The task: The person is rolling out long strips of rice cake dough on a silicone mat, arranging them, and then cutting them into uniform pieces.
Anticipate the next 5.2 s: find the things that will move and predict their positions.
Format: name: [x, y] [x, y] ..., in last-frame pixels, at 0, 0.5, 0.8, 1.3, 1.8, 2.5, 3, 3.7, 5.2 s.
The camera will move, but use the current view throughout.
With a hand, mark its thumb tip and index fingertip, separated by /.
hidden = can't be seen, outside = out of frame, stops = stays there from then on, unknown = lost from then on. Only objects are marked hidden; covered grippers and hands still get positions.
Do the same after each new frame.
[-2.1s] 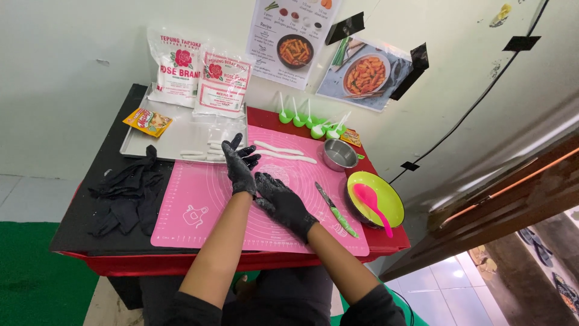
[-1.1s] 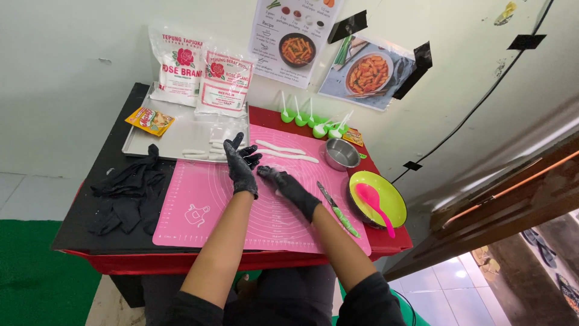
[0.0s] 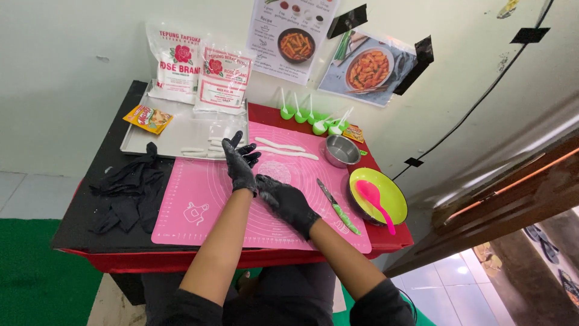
left hand: [223, 140]/[239, 132] [226, 139]/[244, 133] [229, 138]/[253, 134] [234, 136]/[259, 138] [234, 134]/[261, 137] [235, 136]/[261, 138] [231, 138]/[262, 137] [247, 136]/[266, 139] [264, 142]/[271, 147]
right hand: [259, 194]/[257, 183] [249, 180]/[249, 168] [252, 191]/[251, 173] [253, 202]/[252, 179] [256, 198]/[256, 181] [248, 178]/[255, 179] [262, 225]/[256, 198] [254, 176]/[254, 174] [270, 185]/[267, 169]

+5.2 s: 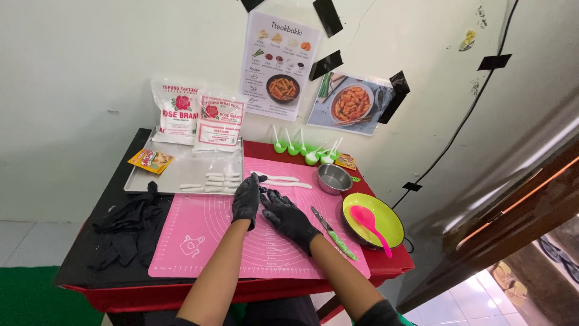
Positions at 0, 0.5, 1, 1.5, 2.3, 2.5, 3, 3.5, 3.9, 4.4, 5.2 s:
left hand: [254, 173]/[262, 177] [257, 177]/[267, 181] [263, 175]/[264, 182] [264, 180]/[270, 186] [268, 179]/[267, 187] [267, 178]/[267, 186] [266, 179]/[266, 187] [268, 180]/[269, 189] [267, 179]/[265, 186] [267, 179]/[265, 184] [265, 181]/[270, 187]
right hand: [263, 213]/[260, 199] [265, 231]/[263, 215] [255, 209]/[256, 204] [258, 245]/[255, 222] [259, 212]/[258, 207] [255, 216]/[259, 210] [258, 232]/[256, 210] [259, 243]/[256, 221] [254, 213]/[257, 213] [251, 216]/[256, 214] [252, 244]/[253, 217]

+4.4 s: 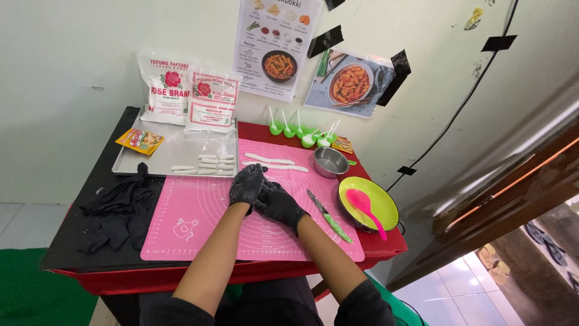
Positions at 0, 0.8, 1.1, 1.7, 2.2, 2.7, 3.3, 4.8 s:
white rice cake dough strip: hidden hidden hidden hidden [262, 199] [267, 207] [277, 222] [278, 205]
left hand: [262, 162]/[259, 168] [260, 165]/[265, 170] [256, 165]/[266, 170] [259, 164]/[263, 170] [245, 157]/[250, 161] [240, 154]/[245, 159] [247, 157]/[253, 163] [282, 169]/[269, 152]
right hand: [245, 200]/[251, 197] [246, 228]/[247, 201] [252, 251]/[246, 221] [242, 218]/[243, 210] [252, 200]/[245, 178] [247, 194]/[244, 181] [287, 203]/[275, 184] [278, 173]/[282, 162]

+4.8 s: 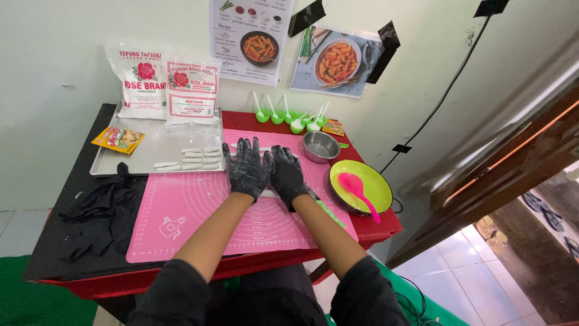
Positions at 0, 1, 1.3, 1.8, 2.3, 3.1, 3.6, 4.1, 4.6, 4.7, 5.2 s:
white rice cake dough strip: [269, 193] hidden hidden hidden hidden hidden [265, 171] [262, 181] [262, 177] stops
left hand: [271, 155]/[257, 139] [284, 210]/[269, 180] [287, 256]/[269, 209] [282, 219]/[267, 182] [272, 175]/[262, 154] [275, 207]/[258, 184] [265, 180]/[255, 160] [268, 208]/[257, 183] [273, 213]/[263, 185] [274, 210]/[263, 181] [268, 183]/[259, 158]
right hand: [268, 160]/[272, 148] [257, 207]/[255, 187] [269, 238]/[265, 209] [265, 224]/[264, 196] [267, 181]/[263, 155] [275, 203]/[269, 178] [264, 180]/[269, 159] [267, 206]/[269, 183] [271, 204]/[269, 185] [269, 202]/[268, 183] [264, 182]/[267, 164]

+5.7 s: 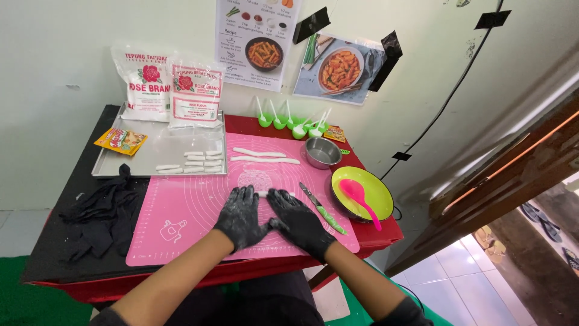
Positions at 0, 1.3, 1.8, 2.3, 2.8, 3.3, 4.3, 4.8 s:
white rice cake dough strip: [262, 194] [261, 194] [263, 201] [252, 199] [258, 187] [260, 183] [264, 176] [272, 174]
left hand: [271, 224]/[255, 193] [272, 199]/[264, 171] [259, 242]/[234, 206] [264, 227]/[245, 193] [261, 200]/[245, 174] [263, 203]/[251, 179] [280, 211]/[258, 184] [283, 190]/[272, 171]
right hand: [269, 221]/[269, 197] [263, 193]/[261, 176] [282, 236]/[287, 208] [258, 223]/[256, 197] [265, 193]/[268, 171] [261, 200]/[259, 176] [298, 191]/[293, 172] [282, 191]/[283, 170]

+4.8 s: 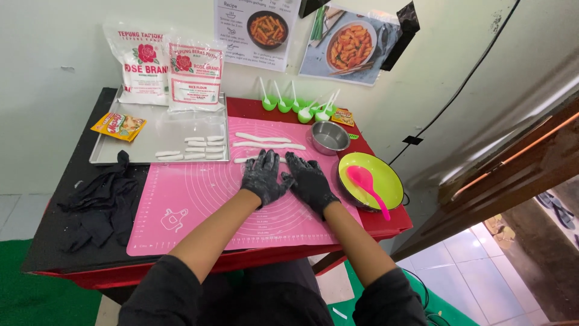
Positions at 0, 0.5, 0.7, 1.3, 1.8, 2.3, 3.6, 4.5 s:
white rice cake dough strip: [276, 160] [269, 155] [267, 155] [268, 158] [269, 158] [269, 156] [268, 159] [272, 178]
left hand: [287, 177]/[276, 156] [279, 181]/[256, 156] [274, 174]/[252, 152] [278, 201]/[252, 174] [278, 186]/[250, 163] [279, 181]/[262, 156] [270, 179]/[265, 162] [270, 207]/[263, 186]
right hand: [286, 178]/[287, 155] [277, 174]/[280, 152] [273, 172]/[275, 151] [277, 188]/[277, 169] [286, 180]/[289, 160] [280, 170]/[276, 151] [279, 180]/[268, 161] [290, 197]/[283, 183]

